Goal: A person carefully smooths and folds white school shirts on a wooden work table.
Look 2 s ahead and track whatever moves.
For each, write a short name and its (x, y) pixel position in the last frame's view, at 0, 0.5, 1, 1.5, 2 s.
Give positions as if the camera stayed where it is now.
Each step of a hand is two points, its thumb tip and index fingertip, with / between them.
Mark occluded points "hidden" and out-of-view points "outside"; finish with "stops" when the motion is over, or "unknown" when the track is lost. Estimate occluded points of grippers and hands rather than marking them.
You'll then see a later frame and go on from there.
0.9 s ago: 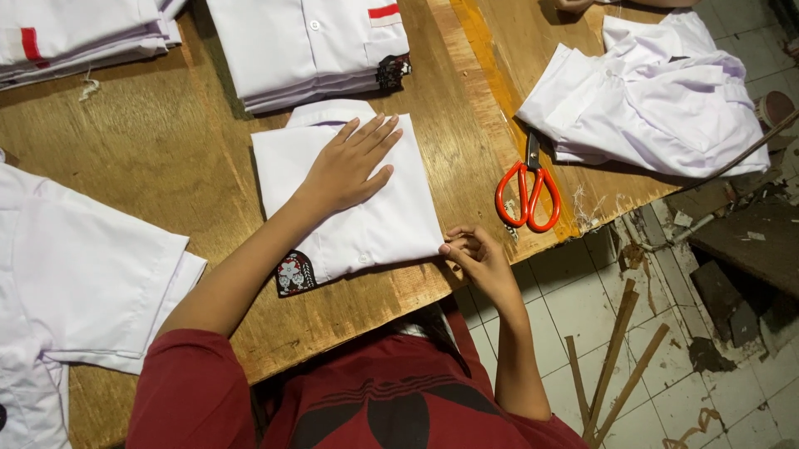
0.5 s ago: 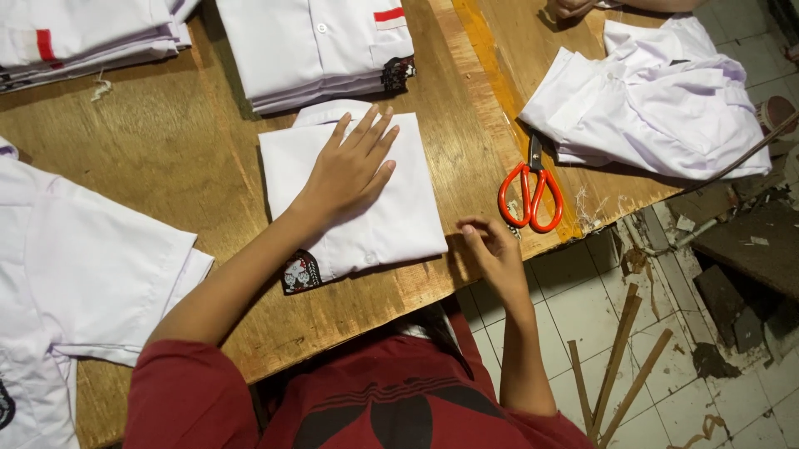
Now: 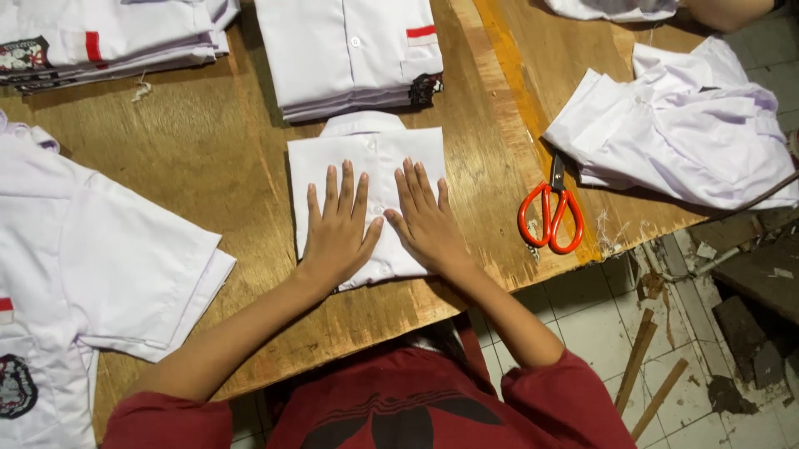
left hand: (380, 219)/(367, 174) (363, 202)/(360, 163) (323, 162)/(315, 130) (303, 149)/(302, 147) (307, 143)/(294, 139)
right hand: (387, 210)/(396, 173) (391, 198)/(391, 160) (451, 142)/(465, 112) (452, 148)/(459, 131) (417, 136)/(427, 129)

